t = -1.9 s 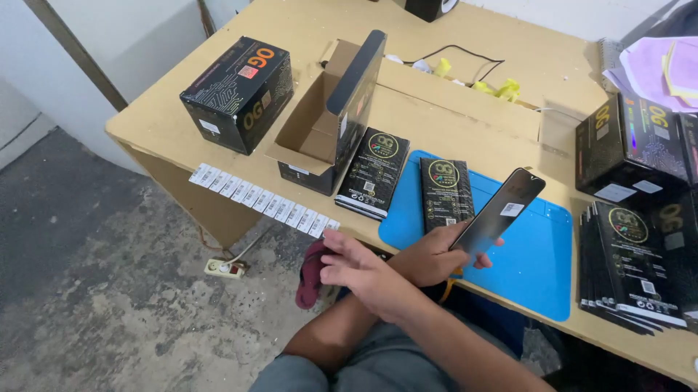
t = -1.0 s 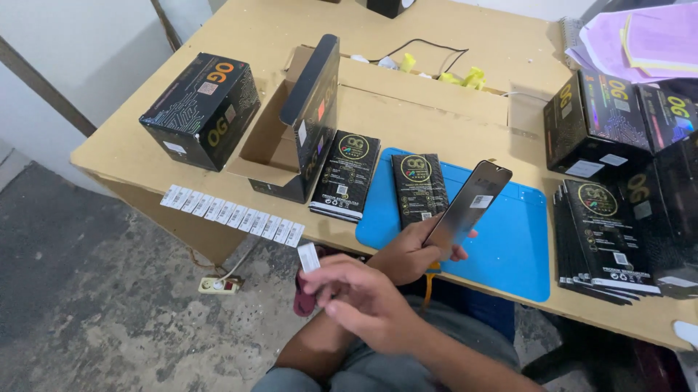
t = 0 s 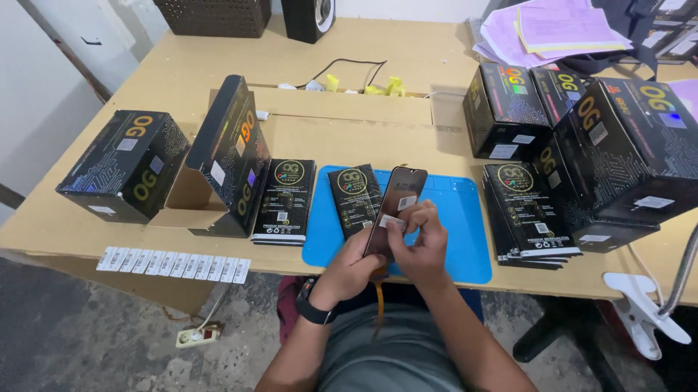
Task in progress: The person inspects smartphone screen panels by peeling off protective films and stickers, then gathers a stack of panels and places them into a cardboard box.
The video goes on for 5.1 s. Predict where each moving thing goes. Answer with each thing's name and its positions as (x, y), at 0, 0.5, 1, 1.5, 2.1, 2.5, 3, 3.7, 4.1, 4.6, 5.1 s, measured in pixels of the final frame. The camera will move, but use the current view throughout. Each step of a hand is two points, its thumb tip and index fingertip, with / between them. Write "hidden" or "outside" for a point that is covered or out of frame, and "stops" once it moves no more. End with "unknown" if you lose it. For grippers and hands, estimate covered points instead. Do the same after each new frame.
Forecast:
phone screen panel with orange flex cable: (395, 212) (393, 211) (383, 209) (345, 195) (432, 209) (460, 210) (461, 211) (462, 213) (461, 214) (492, 212) (508, 217)
black OG packaging sleeve: (357, 200) (357, 200) (357, 200) (357, 200) (357, 200) (352, 209) (367, 220) (367, 217) (376, 221) (382, 218) (389, 224)
white barcode sticker: (390, 222) (391, 221) (376, 215) (345, 202) hidden hidden hidden hidden hidden hidden hidden
left hand: (381, 261)/(399, 250) (378, 254)/(396, 244) (376, 258)/(395, 232) (362, 233)/(361, 201) (413, 266)/(395, 198) (376, 248)/(382, 215) (387, 269)/(385, 256) (356, 261)/(381, 220) (378, 247)/(366, 204) (372, 253)/(363, 199) (381, 261)/(369, 200)
right hand: (393, 218)/(415, 238) (383, 217)/(412, 231) (399, 220)/(425, 229) (436, 246)/(399, 235) (424, 233)/(422, 226) (454, 230)/(453, 220) (456, 230)/(455, 219) (456, 231)/(456, 221) (456, 232)/(455, 219) (482, 229)/(490, 214) (494, 236)/(520, 210)

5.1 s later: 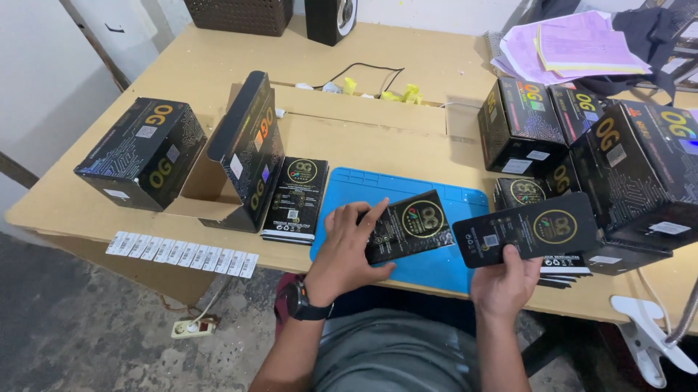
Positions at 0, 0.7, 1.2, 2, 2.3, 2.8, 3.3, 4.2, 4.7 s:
phone screen panel with orange flex cable: (525, 230) (521, 229) (521, 229) (505, 224) (499, 221) (458, 221) hidden hidden hidden
black OG packaging sleeve: (406, 228) (404, 229) (400, 238) (407, 242) (407, 242) (403, 233) (386, 223) (554, 217) (550, 225)
left hand: (394, 264)/(387, 202) (407, 271)/(386, 202) (401, 263)/(382, 225) (404, 280)/(393, 213) (403, 284)/(396, 212) (401, 274)/(390, 205) (413, 275)/(374, 195) (551, 274)/(544, 231) (541, 297)/(540, 245)
right hand: (509, 248)/(537, 224) (508, 249)/(534, 225) (511, 245)/(524, 229) (492, 240)/(503, 224) (487, 238)/(496, 226) (455, 257)/(449, 227) (414, 290)/(423, 241) (581, 263)/(588, 244) (571, 267)/(581, 248)

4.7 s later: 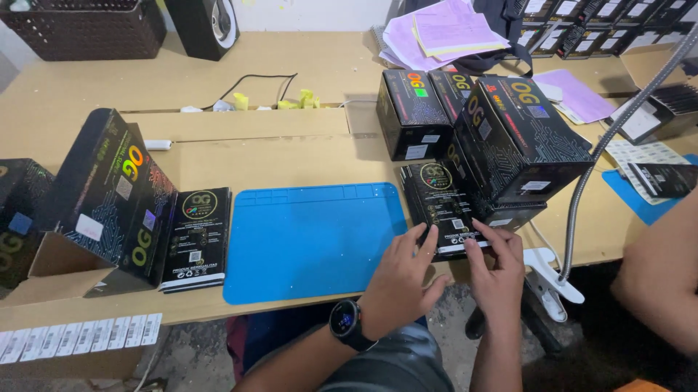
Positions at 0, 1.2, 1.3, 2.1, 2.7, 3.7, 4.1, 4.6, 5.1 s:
black OG packaging sleeve: (197, 237) (227, 238) (243, 243) (326, 243) (326, 246) stops
left hand: (448, 278)/(438, 229) (245, 266)/(232, 250) (246, 267)/(232, 251) (311, 277)/(303, 229) (317, 285)/(298, 227) (315, 286)/(298, 229) stops
right hand: (470, 242)/(475, 222) (330, 276)/(324, 262) (331, 275)/(324, 264) (373, 245)/(377, 244) (373, 248)/(375, 246) (379, 246)/(377, 242) (377, 245)/(377, 242) (375, 246)/(375, 245) (374, 246)/(372, 244)

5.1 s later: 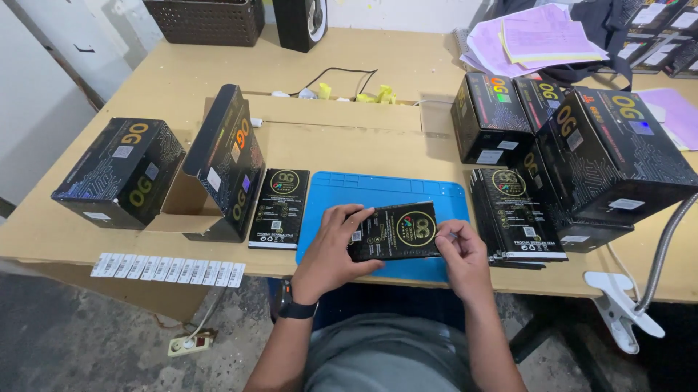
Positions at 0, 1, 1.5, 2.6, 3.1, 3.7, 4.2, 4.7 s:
black OG packaging sleeve: (393, 232) (391, 230) (390, 232) (380, 225) (380, 223) (380, 224) (362, 210) (376, 218)
phone screen panel with orange flex cable: hidden hidden hidden (447, 225) (452, 227) (451, 221) (482, 219) (447, 230)
left hand: (380, 262)/(373, 209) (380, 261)/(371, 204) (380, 262)/(369, 204) (371, 249)/(364, 202) (370, 246)/(360, 199) (373, 247)/(360, 198) (374, 229)/(337, 192) (363, 229)/(372, 215)
right hand: (440, 238)/(438, 235) (441, 238)/(443, 233) (441, 234)/(438, 228) (462, 228)/(449, 225) (484, 239)/(472, 225) (458, 241)/(463, 226) (483, 248)/(509, 232) (468, 250)/(480, 231)

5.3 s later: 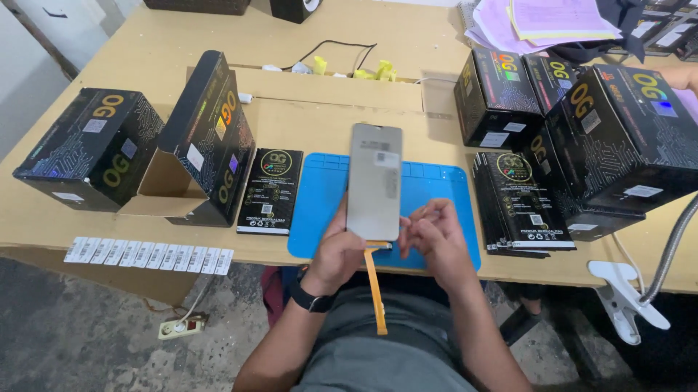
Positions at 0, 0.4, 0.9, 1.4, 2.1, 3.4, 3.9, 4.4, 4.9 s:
phone screen panel with orange flex cable: (374, 182) (356, 181) (364, 183) (363, 181) (341, 174) (356, 172) (360, 174) (355, 176) (352, 176)
left hand: (369, 248)/(376, 183) (361, 239)/(361, 179) (361, 225)/(369, 179) (364, 219)/(369, 180) (352, 214)/(346, 178) (358, 214)/(358, 176) (372, 224)/(364, 174) (367, 223)/(358, 174) (361, 222)/(352, 171)
right hand: (419, 221)/(421, 212) (388, 261)/(380, 244) (389, 264)/(373, 240) (383, 269)/(366, 246) (398, 265)/(388, 275) (390, 255)/(379, 252) (405, 250)/(403, 228) (364, 285)/(369, 279) (397, 306)/(391, 288)

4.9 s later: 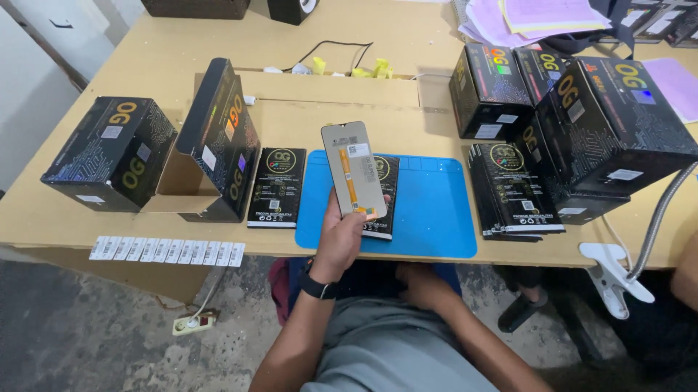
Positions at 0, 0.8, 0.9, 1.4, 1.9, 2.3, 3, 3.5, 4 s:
left hand: (363, 214)/(354, 168) (377, 206)/(357, 165) (374, 206)/(354, 165) (376, 208)/(356, 167) (377, 207)/(358, 165) (378, 208)/(362, 167) (371, 215)/(366, 171) (373, 216)/(367, 169) (354, 207)/(347, 166)
right hand: (400, 294)/(394, 278) (394, 301)/(383, 278) (386, 302)/(382, 279) (398, 293)/(384, 281) (395, 300)/(399, 295) (396, 289)/(392, 280) (379, 275)/(374, 281) (388, 302)/(380, 293) (383, 219)/(371, 197)

